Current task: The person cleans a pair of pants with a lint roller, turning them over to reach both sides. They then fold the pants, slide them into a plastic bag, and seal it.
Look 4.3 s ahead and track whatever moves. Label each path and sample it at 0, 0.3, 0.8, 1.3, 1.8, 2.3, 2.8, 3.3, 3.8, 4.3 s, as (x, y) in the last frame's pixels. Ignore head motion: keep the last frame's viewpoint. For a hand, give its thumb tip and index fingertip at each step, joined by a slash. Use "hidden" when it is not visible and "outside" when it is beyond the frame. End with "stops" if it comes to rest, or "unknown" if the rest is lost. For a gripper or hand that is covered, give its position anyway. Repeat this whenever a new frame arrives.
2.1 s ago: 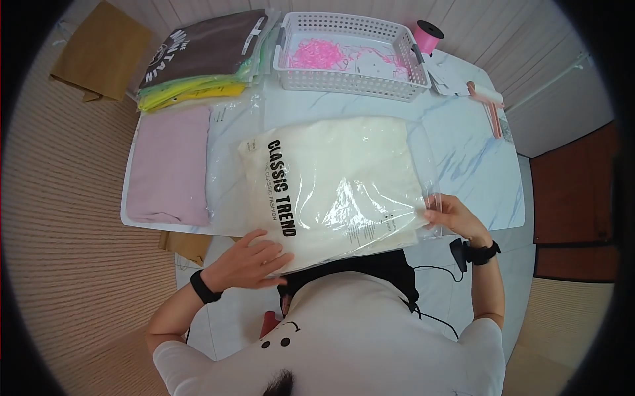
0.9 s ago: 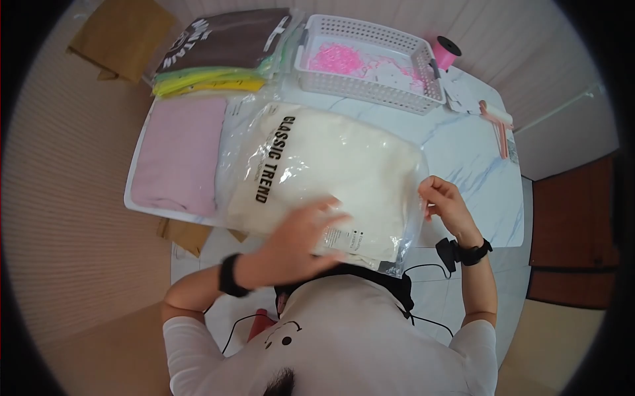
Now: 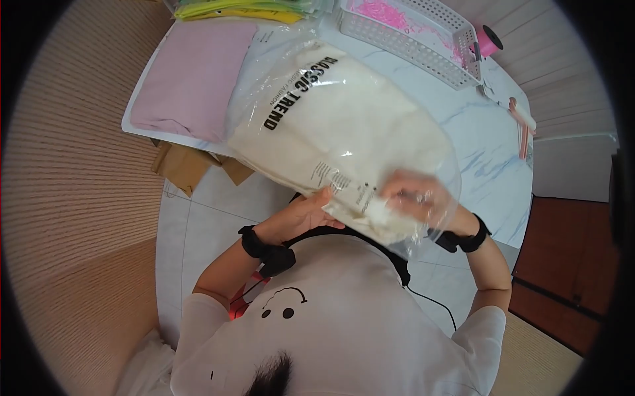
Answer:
clear plastic bag printed CLASSIC TREND: (345, 148) (339, 152) (343, 153) (348, 151) (338, 133) (357, 140) (354, 142) (366, 139) (395, 41) hidden
folded cream pants: (339, 147) (335, 151) (336, 153) (340, 150) (332, 131) (352, 136) (351, 142) (364, 138) (380, 91) outside
left hand: (329, 187)/(349, 188) (329, 206)/(340, 197) (309, 192)/(325, 180) (313, 195)/(323, 181) (292, 170)/(314, 163) (349, 204)/(356, 201) (315, 235)/(315, 227) (382, 231)/(403, 198) unknown
right hand: (385, 209)/(378, 205) (375, 205)/(363, 194) (401, 137)/(389, 133) (401, 138)/(392, 116) (418, 135)/(420, 107) (426, 161)/(439, 127) (455, 197)/(465, 169) (464, 162)/(461, 144) (576, 75)/(557, 67) unknown

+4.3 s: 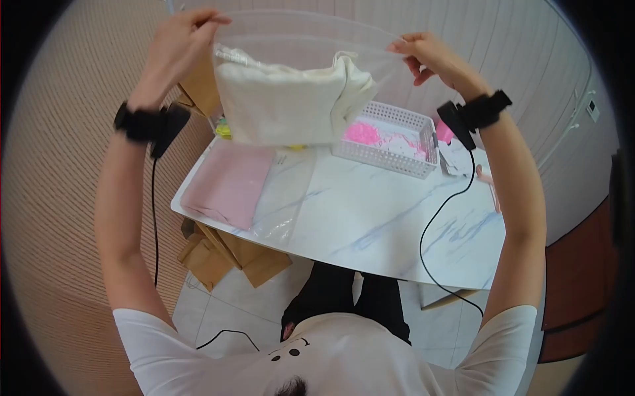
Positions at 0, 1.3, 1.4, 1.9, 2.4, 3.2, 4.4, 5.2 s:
clear plastic bag printed CLASSIC TREND: (298, 81) (341, 219) (344, 219) (343, 226) (339, 222) (339, 222) (341, 223) (329, 219)
folded cream pants: (293, 102) (339, 208) (342, 208) (339, 214) (336, 213) (336, 213) (338, 215) (324, 213)
left hand: (214, 27)/(224, 22) (374, 267)/(394, 232) (377, 261)/(401, 230) (333, 200)/(337, 179) (323, 207)/(327, 184) (323, 207)/(329, 183) (325, 209)/(331, 186) (284, 213)/(278, 195)
right hand: (394, 49)/(393, 58) (396, 258)/(387, 250) (396, 253)/(390, 243) (399, 230)/(383, 224) (388, 220)/(390, 207) (394, 245)/(408, 230) (401, 232)/(407, 222) (367, 252)/(372, 227)

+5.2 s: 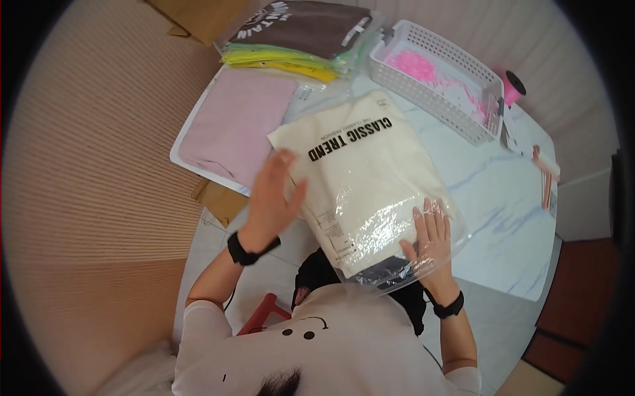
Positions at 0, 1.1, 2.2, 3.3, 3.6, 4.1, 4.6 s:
clear plastic bag printed CLASSIC TREND: (365, 190) (360, 195) (353, 205) (344, 201) stops
folded cream pants: (359, 180) (355, 185) (348, 192) (339, 191) (339, 190) (333, 192) (338, 196)
left hand: (305, 185)/(298, 160) (297, 242)/(297, 238) (291, 231)/(324, 236) (276, 210)/(323, 211) (270, 208)/(325, 213) (305, 209)/(328, 208) (277, 185)/(294, 183)
right hand: (406, 241)/(419, 211) (380, 264)/(378, 233) (342, 277)/(326, 258) (309, 224)/(307, 204) (297, 211)/(312, 206) (297, 231)/(284, 218) (334, 258)/(311, 236)

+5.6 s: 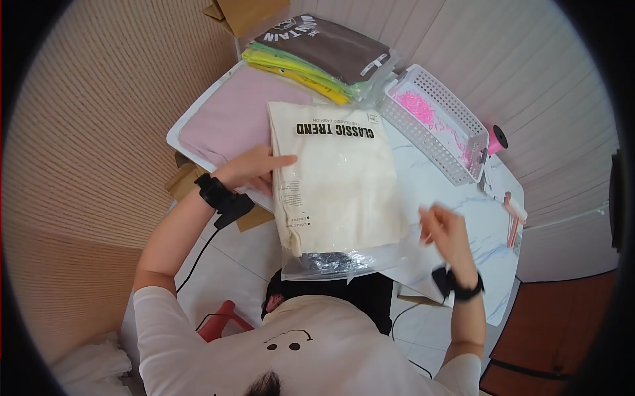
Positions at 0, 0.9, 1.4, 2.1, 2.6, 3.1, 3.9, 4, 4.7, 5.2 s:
clear plastic bag printed CLASSIC TREND: (337, 188) (343, 200) (340, 198) (339, 199) (338, 200) (340, 200) (348, 206) (350, 204) (361, 207) (359, 210)
folded cream pants: (335, 176) (340, 190) (340, 190) (336, 190) (336, 192) (337, 192) (346, 197) (347, 195) (359, 196) (356, 201)
left hand: (295, 160)/(293, 158) (294, 225)/(298, 213) (318, 280)/(314, 265) (312, 284)/(320, 273) (274, 262)/(292, 249) (274, 218)/(301, 219) (304, 224)/(304, 228) (307, 231)/(307, 233) (344, 257)/(354, 253) (340, 291)/(339, 304)
right hand: (414, 219)/(415, 230) (416, 216)/(423, 206) (348, 272)/(345, 256) (339, 245)/(325, 223) (323, 264)/(309, 238) (305, 272)/(286, 235) (379, 255)/(399, 230) (381, 253)/(399, 229) (441, 237)/(440, 225) (403, 283)/(391, 296)

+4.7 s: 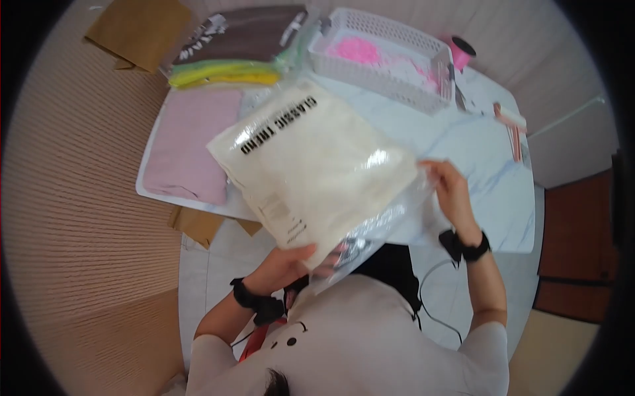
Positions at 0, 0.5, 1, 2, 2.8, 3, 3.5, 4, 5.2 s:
clear plastic bag printed CLASSIC TREND: (319, 180) (324, 182) (325, 195) (347, 192) (353, 194) (347, 193) (334, 189) (327, 185) (130, 110)
folded cream pants: (313, 170) (317, 175) (318, 187) (339, 183) (345, 185) (338, 184) (325, 180) (320, 176) (128, 114)
left hand: (312, 242)/(330, 231) (333, 273)/(339, 285) (329, 274)/(335, 292) (402, 217)/(392, 219) (437, 185)/(431, 184) (434, 189)/(430, 184) (435, 181)/(434, 171) (323, 268)/(326, 269) (91, 163)/(102, 147)
right hand: (427, 179)/(421, 166) (399, 245)/(394, 260) (361, 271)/(358, 275) (445, 196)/(435, 200) (428, 199)/(427, 209) (423, 200)/(423, 210) (415, 203)/(416, 219) (422, 181)/(425, 194) (197, 10)/(193, 21)

